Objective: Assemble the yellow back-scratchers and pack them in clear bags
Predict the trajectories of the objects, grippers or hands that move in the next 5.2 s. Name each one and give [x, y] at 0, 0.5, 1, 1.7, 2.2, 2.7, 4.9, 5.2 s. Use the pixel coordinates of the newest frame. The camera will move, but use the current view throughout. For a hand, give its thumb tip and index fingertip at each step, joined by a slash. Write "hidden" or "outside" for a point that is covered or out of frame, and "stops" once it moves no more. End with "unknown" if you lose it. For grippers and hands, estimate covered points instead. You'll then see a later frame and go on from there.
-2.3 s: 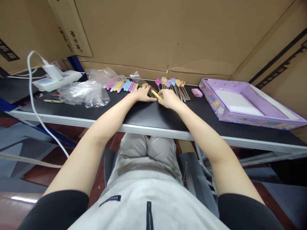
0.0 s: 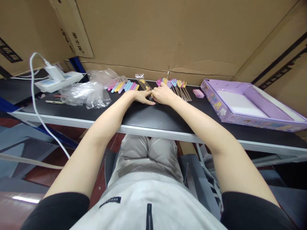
yellow back-scratcher: [147, 89] [147, 88] [147, 92] [146, 93] [146, 95] [154, 88] hidden [133, 97]
clear plastic bag: [146, 88] [146, 88] [147, 94] [146, 96] [146, 96] [154, 92] hidden [132, 98]
left hand: [155, 106]/[153, 90] [153, 104]/[155, 93] [149, 92]/[145, 85] [149, 95]/[145, 93] [147, 94]/[144, 95] [154, 87]/[151, 91] unknown
right hand: [153, 95]/[153, 94] [152, 96]/[152, 98] [151, 100]/[150, 103] [148, 105]/[148, 107] [157, 92]/[157, 95] [161, 87]/[161, 91] [193, 92]/[200, 92] [194, 91]/[200, 92]

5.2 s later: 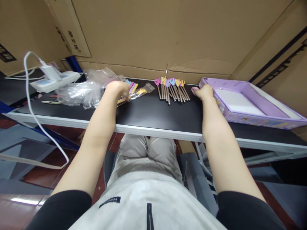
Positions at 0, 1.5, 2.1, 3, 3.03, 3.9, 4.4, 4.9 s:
yellow back-scratcher: [131, 96] [132, 95] [130, 98] [122, 99] [122, 99] [120, 101] stops
clear plastic bag: [130, 97] [131, 96] [129, 98] [122, 99] [122, 99] [119, 101] stops
small pink label card: [195, 90] hidden [197, 77] [159, 83] [159, 82] [159, 84] [158, 88] [156, 89]
left hand: [129, 103]/[127, 97] [136, 93]/[132, 92] [140, 93]/[141, 89] [144, 91]/[147, 92] [145, 91]/[147, 92] [148, 94]/[155, 95] [147, 96]/[154, 95] [153, 97]/[152, 92]

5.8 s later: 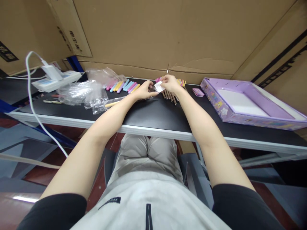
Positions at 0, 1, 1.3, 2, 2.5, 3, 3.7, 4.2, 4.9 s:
yellow back-scratcher: [123, 101] [128, 101] [127, 101] [126, 101] [129, 95] [133, 89] [149, 91] [149, 99] [149, 103]
clear plastic bag: [122, 101] [125, 101] [125, 101] [125, 100] [126, 100] [133, 89] [149, 98] [150, 103] [149, 105]
small pink label card: [159, 87] [159, 86] [159, 86] [161, 86] [162, 84] [170, 74] [166, 79] [165, 79] [163, 81]
left hand: [155, 95]/[154, 87] [154, 89]/[154, 88] [154, 89]/[154, 88] [157, 100]/[155, 90] [145, 101]/[151, 96] [145, 83]/[148, 78] [150, 82]/[153, 76] [149, 87]/[152, 82] [148, 84]/[149, 82]
right hand: [160, 88]/[159, 81] [159, 87]/[158, 80] [159, 87]/[157, 80] [161, 87]/[159, 80] [159, 83]/[159, 81] [172, 73]/[169, 71] [168, 79]/[167, 75] [169, 82]/[167, 76] [166, 82]/[165, 80]

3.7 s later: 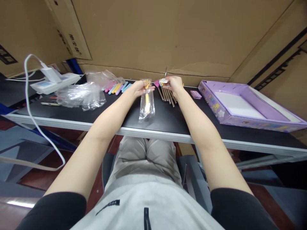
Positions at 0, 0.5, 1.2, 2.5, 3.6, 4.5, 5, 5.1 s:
yellow back-scratcher: [147, 93] [148, 101] [147, 105] stops
clear plastic bag: [147, 100] [149, 105] [147, 107] [148, 108] stops
small pink label card: [164, 81] [163, 81] [161, 83] [160, 81] [152, 81] stops
left hand: [148, 84]/[151, 79] [147, 90]/[151, 85] [146, 86]/[147, 84] [149, 86]/[148, 81] stops
right hand: [165, 81]/[165, 78] [167, 85]/[164, 79] [163, 85]/[163, 82] [160, 83]/[161, 80] [151, 83]/[154, 82] stops

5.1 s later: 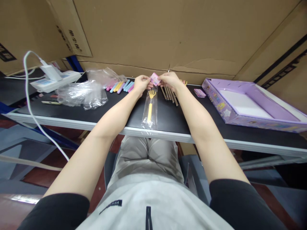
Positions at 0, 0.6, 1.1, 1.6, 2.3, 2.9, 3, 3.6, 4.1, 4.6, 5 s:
right hand: [155, 81]/[159, 79] [156, 85]/[156, 80] [157, 84]/[157, 80] [155, 84]/[160, 81] [156, 83]/[158, 81] [147, 78]/[154, 80] [147, 79]/[154, 80] [157, 81]/[159, 80] [157, 82]/[159, 81] [151, 80]/[159, 77] [154, 81]/[156, 80]

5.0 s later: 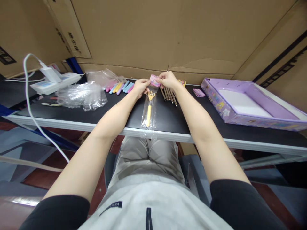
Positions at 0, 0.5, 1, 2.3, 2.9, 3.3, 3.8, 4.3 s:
yellow back-scratcher: [150, 107] [150, 108] [150, 108] [147, 106] [147, 105] [146, 104] [147, 101] [144, 97]
clear plastic bag: [150, 109] [150, 108] [150, 108] [147, 106] [147, 105] [146, 104] [147, 102] [146, 101]
small pink label card: [155, 81] [155, 83] [155, 84] [158, 81] [160, 82] [158, 80] [157, 76] [144, 76]
left hand: [153, 81]/[152, 83] [151, 81]/[152, 83] [152, 81]/[151, 83] [156, 90]/[154, 91] [157, 91]/[156, 90] [156, 89]/[155, 88] [156, 84]/[154, 83] [146, 80]/[145, 78]
right hand: [153, 81]/[155, 80] [155, 82]/[157, 79] [154, 79]/[155, 80] [159, 77]/[161, 78] [160, 78]/[161, 76] [153, 77]/[159, 79] [157, 78]/[157, 73] [149, 79]/[154, 73]

